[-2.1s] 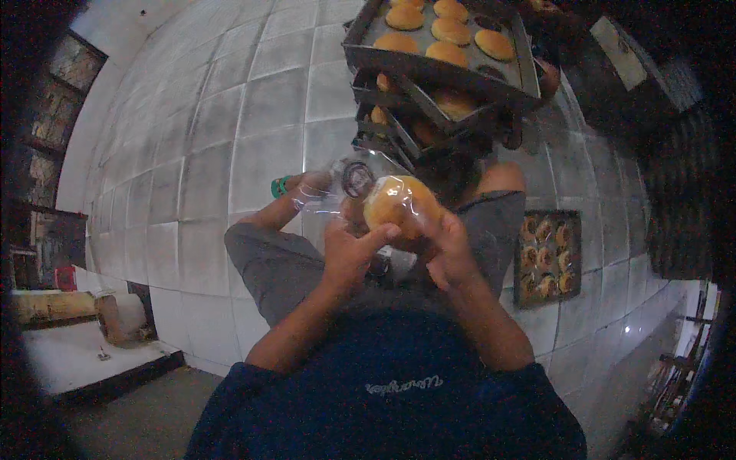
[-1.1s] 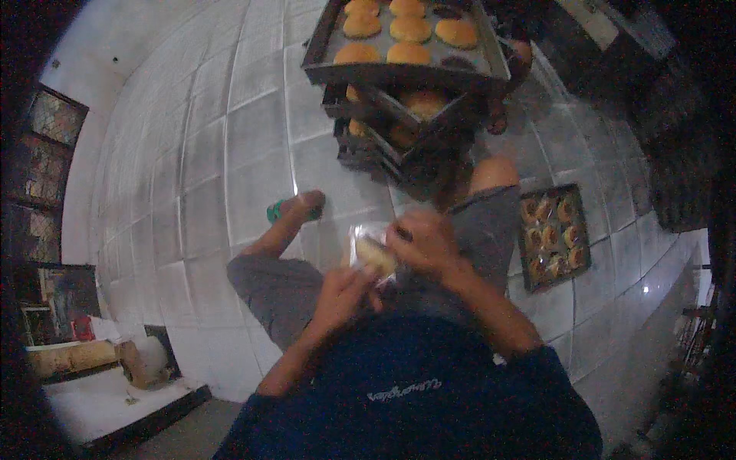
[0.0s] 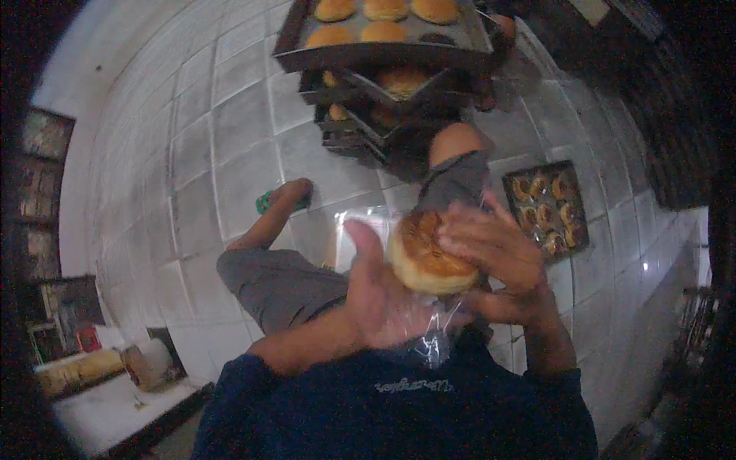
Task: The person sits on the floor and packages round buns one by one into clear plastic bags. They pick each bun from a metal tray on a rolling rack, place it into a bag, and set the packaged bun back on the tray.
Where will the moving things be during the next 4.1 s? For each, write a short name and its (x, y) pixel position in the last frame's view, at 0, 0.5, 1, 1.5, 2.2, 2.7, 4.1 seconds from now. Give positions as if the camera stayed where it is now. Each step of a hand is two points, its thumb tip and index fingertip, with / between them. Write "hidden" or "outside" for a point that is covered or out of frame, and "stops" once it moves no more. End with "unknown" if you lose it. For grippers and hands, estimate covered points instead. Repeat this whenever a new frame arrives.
round golden bun: (432, 252) (444, 243) (442, 246) (438, 245) (442, 31) stops
clear plastic bag with logo: (430, 276) (446, 236) (444, 247) (439, 245) (444, 30) stops
round golden bun: (383, 32) (383, 32) (383, 32) (383, 32) (383, 32) (383, 32) (351, 200)
clear plastic bag with logo: hidden hidden hidden hidden (367, 232) (358, 232) (314, 190)
left hand: (348, 219)/(447, 223) (419, 201)/(418, 206) (395, 260)/(389, 268) (407, 248)/(405, 239) (362, 254)/(361, 232) (390, 281)/(382, 278) (297, 201)/(320, 201)
right hand: (452, 288)/(458, 249) (478, 206)/(477, 211) (470, 272)/(473, 273) (436, 261)/(445, 241) (369, 214)/(372, 187) (370, 220)/(373, 216) (337, 224)/(357, 191)

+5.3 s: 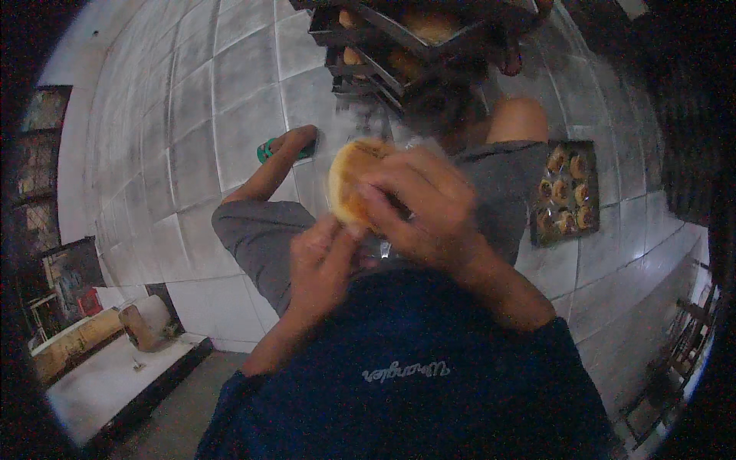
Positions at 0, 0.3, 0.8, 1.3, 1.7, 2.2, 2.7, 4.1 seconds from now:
round golden bun: (361, 182) (364, 182) (415, 176) (391, 165) (467, 234) (473, 222) (482, 198) hidden
clear plastic bag with logo: (377, 195) (358, 196) (412, 189) (390, 184) (445, 271) (475, 211) (483, 197) hidden
left hand: (349, 209)/(363, 212) (303, 195)/(360, 193) (330, 148)/(414, 140) (329, 140)/(400, 135) (368, 173)/(478, 193) (446, 171)/(446, 177) (422, 188)/(422, 194) (374, 237)/(366, 232)
right hand: (367, 194)/(373, 176) (379, 187)/(387, 181) (397, 210)/(401, 188) (361, 267)/(376, 261) (485, 267)/(497, 216) (495, 181)/(493, 185) (516, 218)/(518, 226) (381, 213)/(388, 199)

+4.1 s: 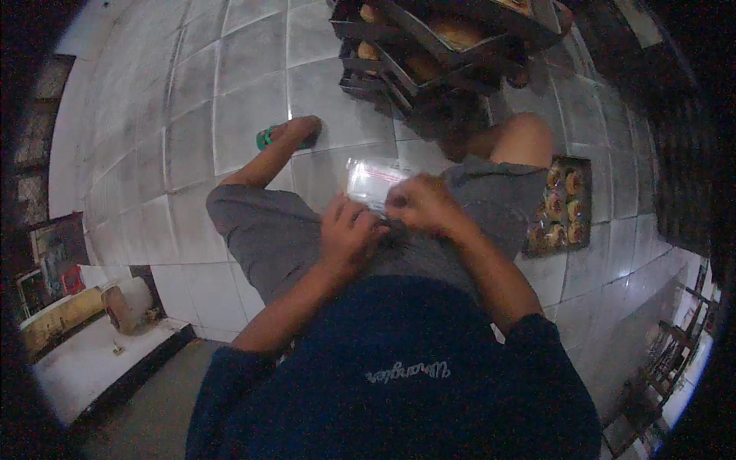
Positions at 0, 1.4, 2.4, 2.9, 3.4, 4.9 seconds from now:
round golden bun: hidden (349, 192) (423, 206) (458, 138) (424, 150) (416, 178)
clear plastic bag with logo: (377, 190) (307, 156) (351, 157) (353, 139) (363, 127) (410, 194)
left hand: (378, 232)/(370, 226) (295, 143)/(317, 154) (327, 133)/(346, 153) (306, 135)/(326, 143) (346, 143)/(351, 143) (359, 140)/(430, 140)
right hand: (386, 208)/(393, 195) (345, 212)/(363, 164) (421, 220)/(430, 196) (452, 154)/(460, 135) (421, 158)/(424, 145) (447, 220)/(451, 204)

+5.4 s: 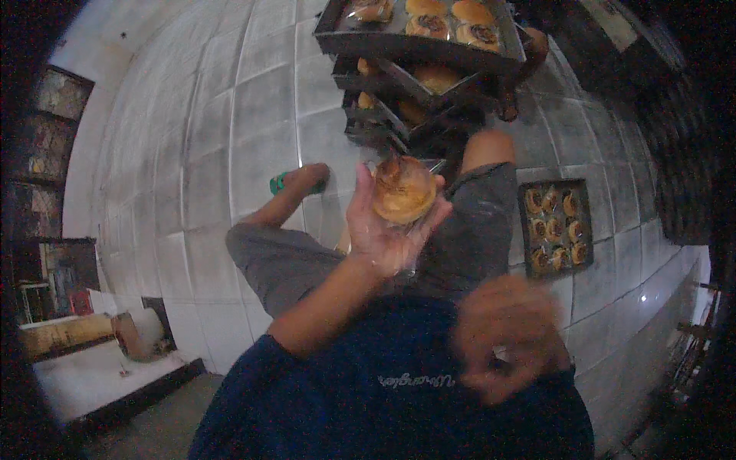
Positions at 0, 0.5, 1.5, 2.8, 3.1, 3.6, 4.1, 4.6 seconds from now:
round golden bun: (403, 190) (462, 235) (461, 233) hidden hidden (373, 28) stops
clear plastic bag with logo: (401, 207) (465, 221) (462, 233) hidden hidden (374, 27) stops
round golden bun: (473, 13) (473, 13) (473, 13) (473, 13) (473, 13) (473, 13) (478, 17) (417, 224)
clear plastic bag with logo: hidden hidden hidden (381, 220) (387, 229) (327, 172) (332, 165) (339, 194)
left hand: (357, 167)/(417, 164) (443, 197)/(442, 203) (417, 248)/(415, 251) (382, 247)/(380, 236) (411, 291)/(401, 276) (316, 176)/(313, 173) (330, 178)/(333, 176) (318, 169)/(330, 192)
right hand: (484, 374)/(466, 358) (495, 222)/(499, 213) (490, 266)/(493, 270) (390, 207)/(390, 190) (400, 196)/(399, 200) (380, 185)/(387, 191) (466, 8)/(475, 12) (429, 210)/(420, 205)

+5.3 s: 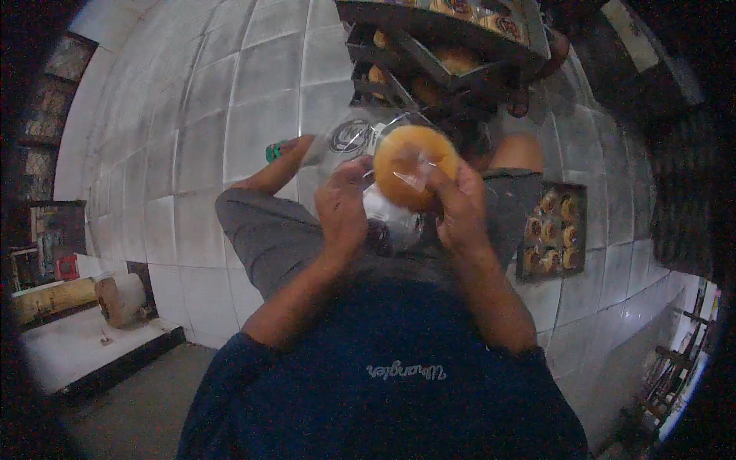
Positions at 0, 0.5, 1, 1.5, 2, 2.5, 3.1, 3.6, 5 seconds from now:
round golden bun: (501, 25) (501, 25) (501, 25) (501, 25) (501, 25) (501, 25) (501, 25) (501, 25) (518, 61)
clear plastic bag with logo: (504, 25) (504, 25) (504, 25) (504, 25) (504, 25) (504, 25) (504, 25) (504, 25) (520, 59)
round golden bun: (455, 7) (455, 7) (455, 7) (455, 7) (455, 7) (455, 7) (455, 7) (455, 7) (460, 35)
clear plastic bag with logo: (457, 7) (457, 7) (457, 7) (457, 7) (457, 7) (457, 7) (457, 7) (457, 7) (462, 33)
round golden bun: (415, 167) (361, 190) (388, 200) (403, 189) (405, 178) (401, 171) (488, 237) (512, 198) (532, 23)
clear plastic bag with logo: (370, 149) (402, 142) (406, 183) (407, 194) (402, 200) (405, 185) (497, 219) (518, 198) (534, 21)
square metal baking tray: (449, 16) (449, 16) (449, 16) (449, 16) (449, 16) (449, 16) (449, 16) (449, 16) (475, 1)
left hand: (360, 165)/(364, 159) (299, 172)/(357, 151) (394, 215)/(407, 211) (368, 187)/(386, 204) (362, 148)/(420, 149) (360, 138)/(404, 131) (451, 191)/(447, 196) (444, 161)/(433, 173) (228, 218)/(227, 215)
right hand: (428, 164)/(420, 150) (358, 231)/(370, 180) (399, 186)/(404, 181) (418, 175)/(425, 173) (417, 182)/(431, 140) (375, 289)/(387, 267) (518, 215)/(521, 206) (519, 213)/(520, 219) (543, 91)/(531, 93)

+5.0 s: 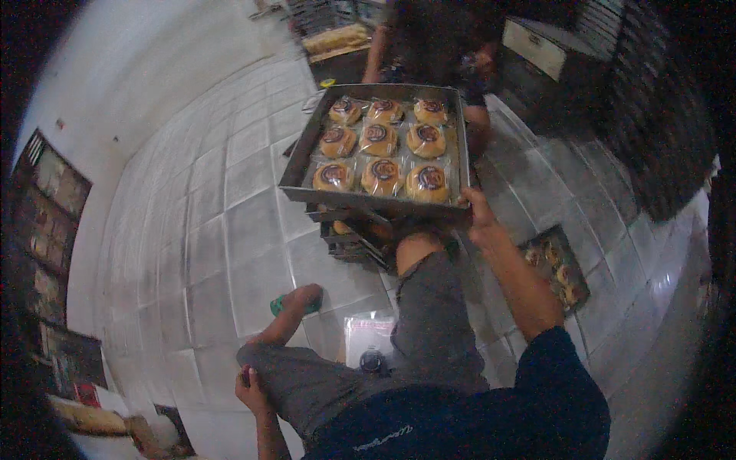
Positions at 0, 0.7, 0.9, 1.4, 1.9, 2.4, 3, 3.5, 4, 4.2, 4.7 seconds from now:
round golden bun: (428, 182) (530, 274) (525, 279) (506, 290) (519, 291) (519, 291) hidden hidden hidden hidden hidden
clear plastic bag with logo: (429, 179) (531, 274) (526, 279) (506, 289) (519, 291) (519, 291) hidden hidden hidden hidden hidden
round golden bun: (382, 177) (527, 242) (527, 255) (513, 262) (523, 267) (523, 267) hidden hidden hidden hidden hidden
clear plastic bag with logo: (383, 175) (528, 242) (529, 255) (514, 262) (523, 267) (523, 267) hidden hidden hidden hidden hidden
round golden bun: (333, 178) (524, 208) (528, 226) (522, 233) (529, 241) (529, 241) hidden hidden hidden hidden hidden
clear plastic bag with logo: (333, 176) (525, 207) (528, 225) (522, 232) (529, 241) (529, 241) hidden hidden hidden hidden hidden
round golden bun: (427, 139) (558, 270) (549, 284) (534, 291) (542, 298) (542, 298) hidden hidden hidden hidden hidden
clear plastic bag with logo: (428, 137) (560, 269) (550, 284) (535, 291) (542, 298) (542, 298) hidden hidden hidden hidden hidden
square metal baking tray: (379, 146) (548, 241) (547, 258) (538, 264) (539, 276) stops
round golden bun: (388, 200) (388, 200) (388, 200) (388, 200) (388, 200) (388, 200) (388, 200) (379, 190) (347, 344) (350, 309) (345, 365)
clear plastic bag with logo: hidden hidden hidden hidden hidden (373, 335) (321, 317) (313, 318) (322, 319) (319, 310) (319, 320)
left hand: (252, 370)/(251, 367) (283, 312)/(280, 306) (308, 292)/(308, 288) (305, 287)/(302, 288) (344, 348)/(345, 332) (365, 353)/(361, 343) (307, 317)/(311, 316) (305, 316)/(311, 318) (315, 319)/(322, 320) (302, 308)/(320, 304) (309, 318)/(324, 323)
right hand: (462, 189)/(454, 195) (524, 281)/(522, 278) (515, 283)/(512, 282) (493, 301)/(494, 302) (482, 321)/(491, 320) (387, 321)/(384, 297) (360, 262)/(360, 262) (390, 200)/(399, 184) (350, 361)/(355, 328) (351, 322)/(365, 294) (360, 383)/(353, 351)

